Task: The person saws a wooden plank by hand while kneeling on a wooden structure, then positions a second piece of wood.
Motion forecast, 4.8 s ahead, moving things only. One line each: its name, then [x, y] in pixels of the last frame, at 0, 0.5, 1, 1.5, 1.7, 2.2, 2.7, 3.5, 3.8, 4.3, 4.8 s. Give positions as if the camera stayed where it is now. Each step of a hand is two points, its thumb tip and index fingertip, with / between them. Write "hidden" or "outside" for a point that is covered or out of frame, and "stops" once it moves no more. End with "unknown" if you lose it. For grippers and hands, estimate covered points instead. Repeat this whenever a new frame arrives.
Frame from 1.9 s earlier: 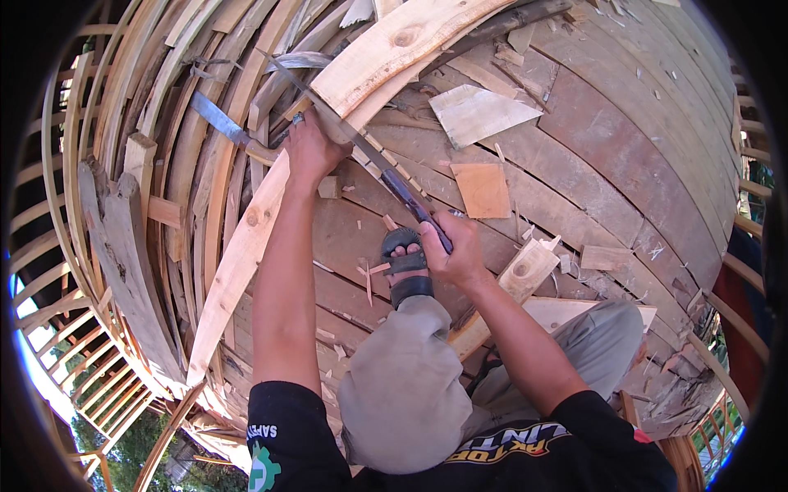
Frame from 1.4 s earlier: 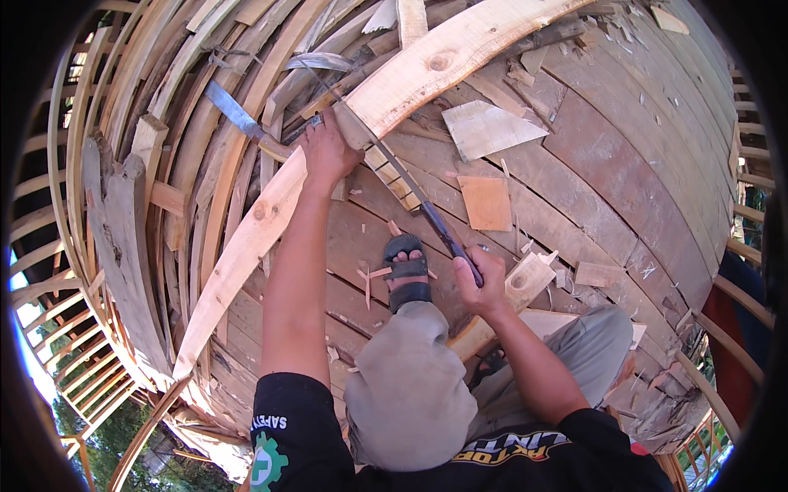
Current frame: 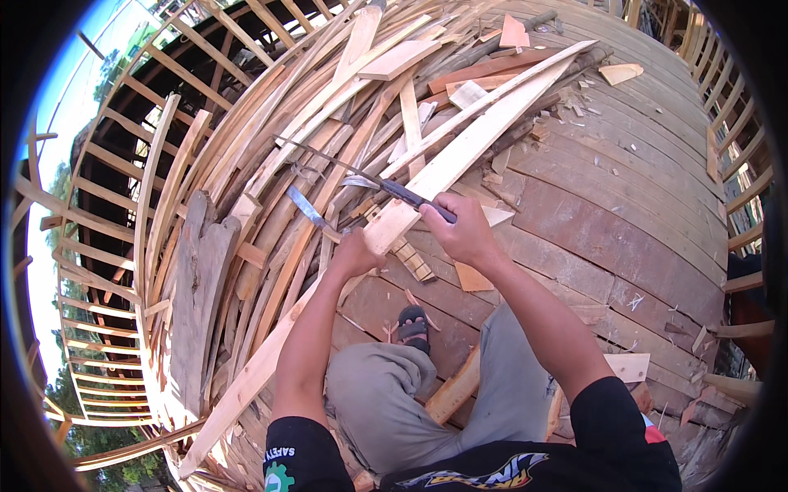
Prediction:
handsaw with dark handle: [369, 178] [407, 254] [405, 268] [405, 278] [404, 279] [401, 278] [417, 293] [426, 302] [398, 268] [383, 250] [384, 256]
long tapered pale plank with knots: [271, 351] [252, 304] [274, 307] stops
left hand: [382, 259]/[362, 237] [355, 240]/[338, 217] [368, 256]/[351, 231] [375, 246]/[354, 234] [374, 246]/[352, 234] [372, 246]/[351, 230] [373, 246]/[352, 229] [373, 246]/[353, 229] [374, 246]/[353, 228] [377, 249]/[351, 228] [374, 256]/[349, 235]
right hand: [427, 212]/[440, 223] [457, 313]/[471, 324] [448, 321]/[461, 333] [444, 332]/[457, 342] [443, 335]/[455, 343] [442, 337]/[455, 345] [465, 364]/[479, 373] [464, 366]/[479, 375] [436, 320]/[450, 329] [414, 294]/[429, 302] [410, 303]/[425, 312]

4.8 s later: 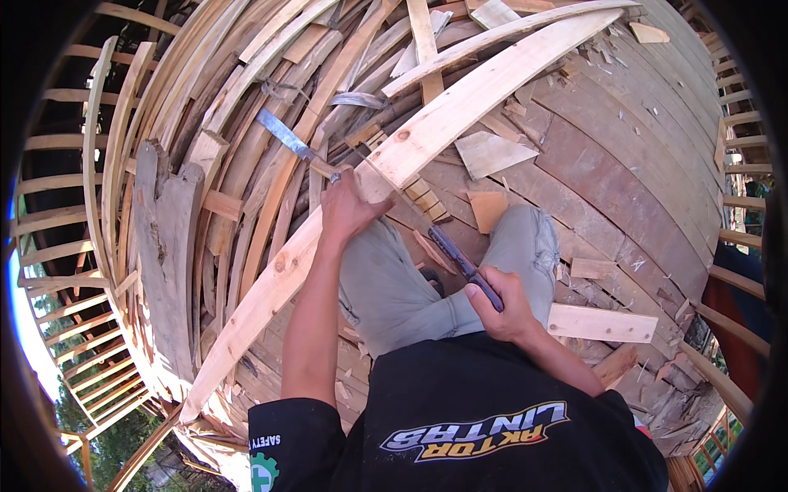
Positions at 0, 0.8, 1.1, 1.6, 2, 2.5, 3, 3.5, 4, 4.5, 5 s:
handsaw with dark handle: [425, 220] [449, 239] [453, 244] [436, 221] [454, 243] [432, 207] [448, 231] [462, 256] [481, 276] [484, 281] [464, 255]
right hand: [467, 288]/[481, 295] [501, 325]/[514, 330] [498, 322]/[512, 328] [488, 296]/[500, 301] [491, 312]/[504, 320] [473, 277]/[484, 282] [494, 306]/[505, 311] [511, 334]/[520, 338] [532, 359]/[541, 362] [539, 367]/[548, 369] [514, 328]/[524, 330]

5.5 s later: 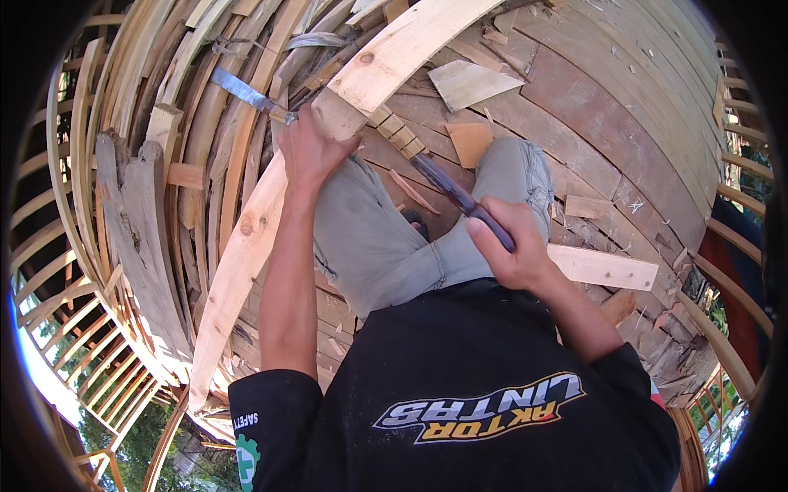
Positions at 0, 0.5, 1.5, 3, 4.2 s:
handsaw with dark handle: [406, 151] [368, 114] [420, 168] [471, 218] [448, 216]
right hand: [471, 226]/[483, 233] [428, 191]/[444, 198] [477, 254]/[490, 259] [545, 340]/[556, 338] [525, 322]/[539, 323]

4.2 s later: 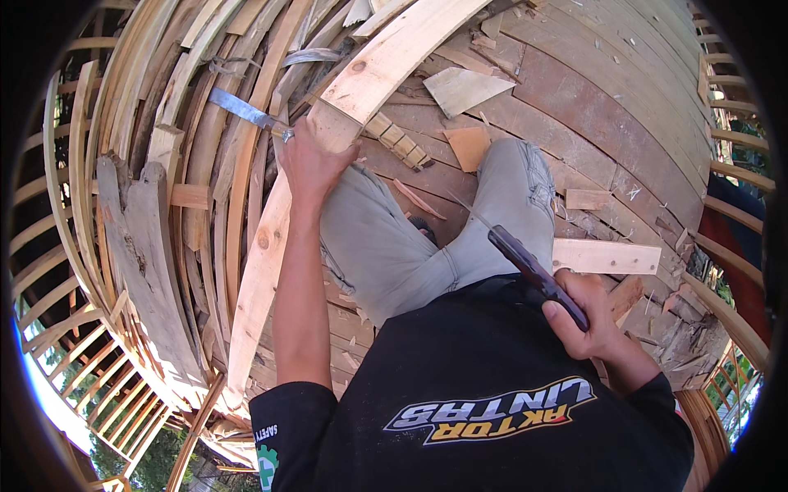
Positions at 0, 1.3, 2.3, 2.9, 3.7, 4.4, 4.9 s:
handsaw with dark handle: [468, 209] [622, 163] [590, 151] stops
long tapered pale plank with knots: [260, 264] [280, 242] [292, 248] [288, 240] [272, 210] [321, 236] [318, 265]
shorter tapered pale plank: hidden [502, 69] [502, 69] [494, 43] [463, 53] [430, 16] [430, 16]
left hand: [357, 150]/[312, 123] [335, 164]/[285, 125] [300, 304]/[314, 297] [270, 298]/[275, 285] [256, 275]/[264, 262] [348, 232]/[359, 220] [295, 311]/[298, 304]
right hand: [547, 307]/[559, 307] [600, 211]/[603, 221] [538, 103]/[542, 98] [467, 88]/[469, 87] [376, 208]/[373, 205] [412, 94]/[404, 98] [426, 107]/[412, 121]

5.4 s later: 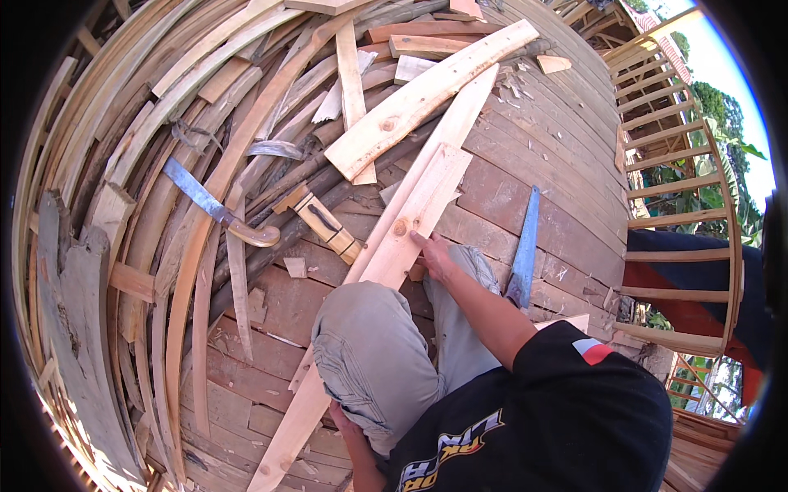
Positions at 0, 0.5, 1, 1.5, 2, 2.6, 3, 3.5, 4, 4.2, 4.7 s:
long tapered pale plank with knots: [382, 271] [371, 270] [319, 360] [308, 368] [356, 285] [370, 267] [340, 326] [325, 328] [302, 293] [357, 263] [370, 279]
shorter tapered pale plank: [419, 166] [419, 166] [312, 322] [291, 337] [419, 186] [406, 205] [328, 302] [296, 340] [266, 351] [489, 182] [495, 201]
left hand: [332, 390]/[340, 380] [333, 366]/[344, 358] [310, 391]/[316, 377] [277, 422]/[281, 415] [311, 395]/[318, 382] [303, 376]/[285, 364] [327, 346]/[303, 337] [311, 341]/[294, 340] [225, 409]/[213, 399] [227, 442]/[227, 438] [262, 417]/[229, 388]
right hand: [413, 230]/[415, 229] [407, 220]/[409, 216] [382, 259]/[381, 258] [364, 337]/[365, 337] [395, 265]/[388, 271] [433, 198]/[437, 212] [439, 191]/[434, 197] [431, 176]/[424, 176] [422, 156]/[411, 142] [421, 222]/[405, 209] [379, 312]/[370, 288]

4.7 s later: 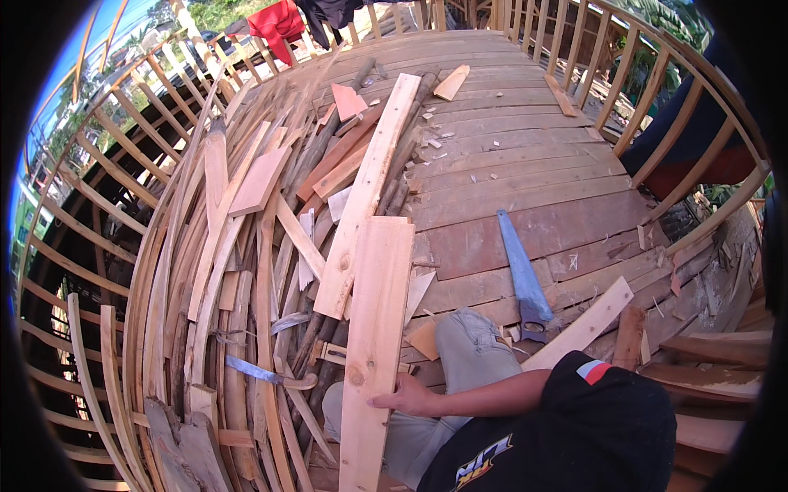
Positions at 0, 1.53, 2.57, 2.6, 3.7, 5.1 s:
long tapered pale plank with knots: [369, 381] [377, 339] [364, 438] [365, 443] [363, 456] [76, 378]
shorter tapered pale plank: [358, 320] [357, 304] [330, 473] [328, 484] hidden hidden
left hand: [333, 489]/[313, 479] [401, 362]/[345, 318] [366, 436]/[325, 438] [356, 457]/[325, 463] outside [110, 463]/[126, 449]
right hand: [371, 402]/[365, 389] [382, 286]/[372, 250] [407, 239]/[396, 225] [409, 237]/[398, 223] [393, 231]/[386, 216] [258, 327]/[249, 311]

